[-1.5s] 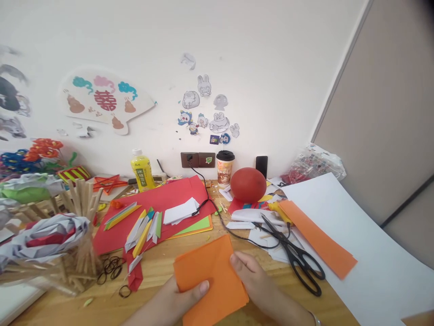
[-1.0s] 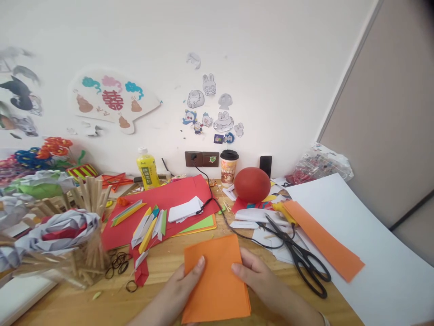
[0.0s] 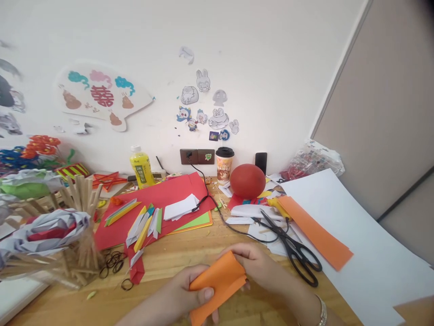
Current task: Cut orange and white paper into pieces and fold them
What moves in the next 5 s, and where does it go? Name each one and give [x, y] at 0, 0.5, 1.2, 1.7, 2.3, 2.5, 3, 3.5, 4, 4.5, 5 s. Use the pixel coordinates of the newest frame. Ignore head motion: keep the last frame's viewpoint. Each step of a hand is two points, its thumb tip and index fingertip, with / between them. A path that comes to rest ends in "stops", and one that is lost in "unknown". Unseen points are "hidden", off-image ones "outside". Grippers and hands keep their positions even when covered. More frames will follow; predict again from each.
stack of orange paper: [217, 286] [216, 294] [210, 287] [219, 306] [224, 279] [223, 279] [211, 278] [206, 258] [205, 259] [210, 265] [213, 271]
left hand: [217, 293]/[223, 290] [223, 303]/[225, 308] [213, 266]/[225, 282] [225, 283]/[222, 307] [217, 267]/[209, 286] [213, 263]/[208, 280] [204, 256]/[200, 269] [208, 257]/[204, 243] [205, 268]/[204, 243] [205, 269]/[211, 266] [210, 264]/[213, 274]
right hand: [224, 256]/[213, 264] [221, 257]/[208, 269] [222, 256]/[218, 271] [214, 271]/[216, 288] [229, 245]/[226, 252] [234, 244]/[225, 230] [218, 300]/[211, 254] [218, 257]/[214, 238] [207, 283]/[208, 251] [220, 273]/[211, 272] [222, 274]/[210, 273]

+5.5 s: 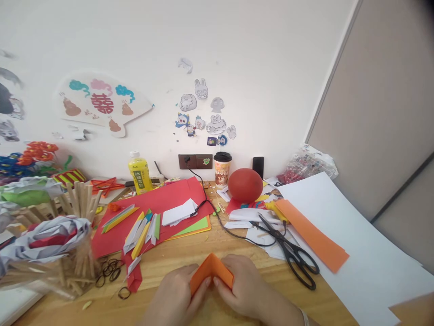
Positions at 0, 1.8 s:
stack of orange paper: [212, 271] [191, 242]
left hand: [211, 277]/[209, 288] [194, 244]/[186, 256]
right hand: [217, 280]/[219, 286] [291, 257]/[281, 241]

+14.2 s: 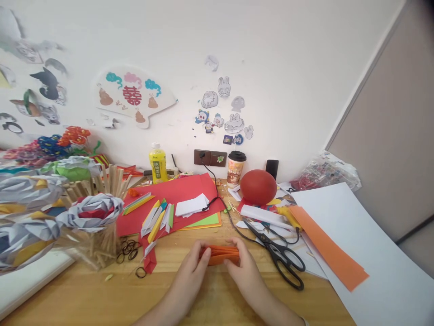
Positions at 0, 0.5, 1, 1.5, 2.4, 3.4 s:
stack of orange paper: [220, 255] [222, 260] [219, 256] [220, 253] [200, 199] [192, 201]
long orange paper strips: [328, 247] [328, 247] [328, 247] [328, 247] [328, 247] [325, 236]
left hand: [212, 249]/[213, 253] [212, 253]/[212, 260] [200, 257]/[207, 260] [212, 266]/[215, 242] [189, 205]/[197, 196] [206, 254]/[210, 232]
right hand: [229, 263]/[225, 244] [231, 266]/[223, 260] [233, 263]/[222, 256] [229, 253]/[225, 245] [231, 243]/[228, 245] [309, 240]/[314, 238]

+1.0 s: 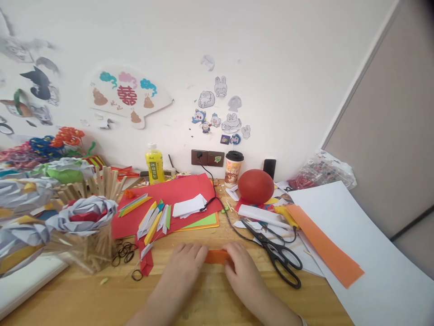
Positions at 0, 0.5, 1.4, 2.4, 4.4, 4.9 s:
stack of orange paper: [216, 257] [217, 254] [197, 200] [189, 202] [188, 202] [193, 203]
long orange paper strips: [324, 244] [324, 244] [324, 244] [322, 235] [349, 257] [349, 257]
left hand: [197, 259]/[205, 261] [210, 267]/[213, 243] [186, 206]/[195, 196] [204, 255]/[208, 233] [191, 201]/[189, 196] [194, 203]/[192, 198]
right hand: [230, 264]/[219, 257] [227, 254]/[222, 246] [229, 244]/[226, 246] [307, 239]/[312, 237] [285, 225]/[274, 221] [282, 226]/[271, 225]

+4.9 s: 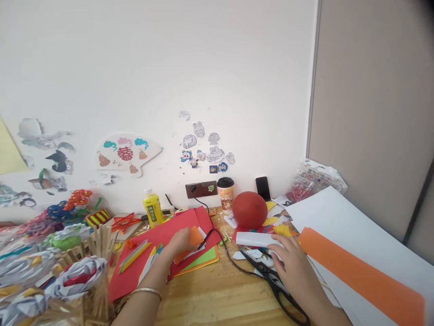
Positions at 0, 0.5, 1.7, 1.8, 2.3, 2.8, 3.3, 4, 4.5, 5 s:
stack of orange paper: [192, 240] hidden [232, 294] [232, 296] [231, 293] [210, 265] [206, 256] [204, 266] stops
stack of small white paper: [198, 240] hidden [229, 279] [230, 281] [231, 284] [216, 261] [204, 244] [198, 252] stops
single small orange paper piece: hidden hidden hidden hidden hidden hidden hidden [205, 262] [223, 307] [224, 309]
right hand: [276, 251]/[267, 251] [270, 256]/[260, 251] [248, 305]/[237, 273] [248, 304]/[236, 272] [250, 301]/[235, 284] [253, 280]/[247, 256] [258, 278]/[249, 259] [257, 284]/[244, 275] [236, 317]/[238, 324] [245, 312]/[241, 322]

